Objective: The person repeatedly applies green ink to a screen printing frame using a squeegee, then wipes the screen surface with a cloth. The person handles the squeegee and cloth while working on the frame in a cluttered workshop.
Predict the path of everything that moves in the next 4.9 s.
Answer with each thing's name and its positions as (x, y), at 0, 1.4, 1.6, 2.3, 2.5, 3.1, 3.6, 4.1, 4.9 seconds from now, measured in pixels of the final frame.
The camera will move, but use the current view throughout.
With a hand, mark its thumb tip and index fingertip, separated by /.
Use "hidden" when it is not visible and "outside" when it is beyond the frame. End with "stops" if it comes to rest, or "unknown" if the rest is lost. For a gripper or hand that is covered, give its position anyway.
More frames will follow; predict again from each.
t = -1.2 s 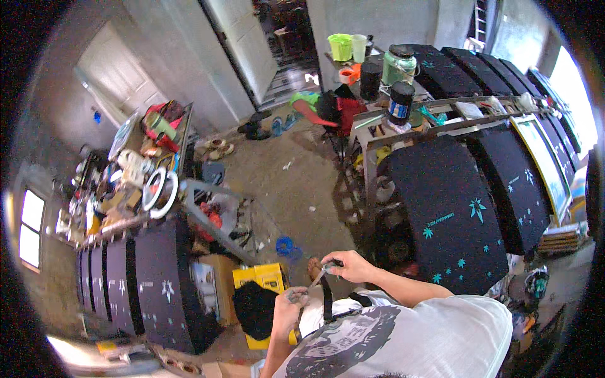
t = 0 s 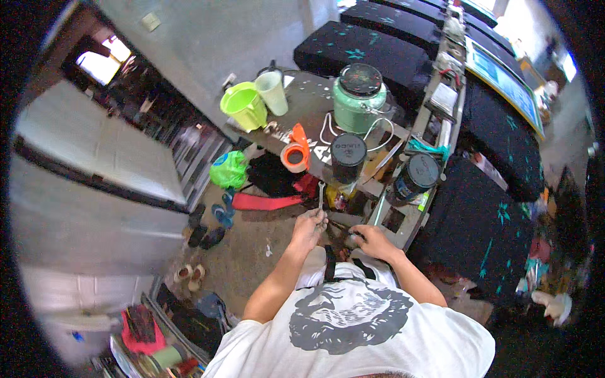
green ink-stained tape scrap: (354, 238) (374, 297) (391, 320) (494, 347) (506, 340) hidden hidden hidden (586, 180)
left hand: (322, 213)/(323, 212) (384, 286)/(382, 286) (403, 314)/(398, 316) (484, 350)/(494, 338) (523, 330)/(526, 326) (541, 330)/(544, 317) (537, 306)/(543, 294) (563, 269)/(567, 258) (553, 189)/(551, 188)
right hand: (355, 238)/(353, 230) (371, 298)/(379, 292) (388, 326)/(394, 320) (493, 358)/(503, 338) (506, 341)/(510, 327) (529, 317)/(535, 309) (531, 315)/(531, 306) (538, 276)/(537, 274) (588, 186)/(587, 179)

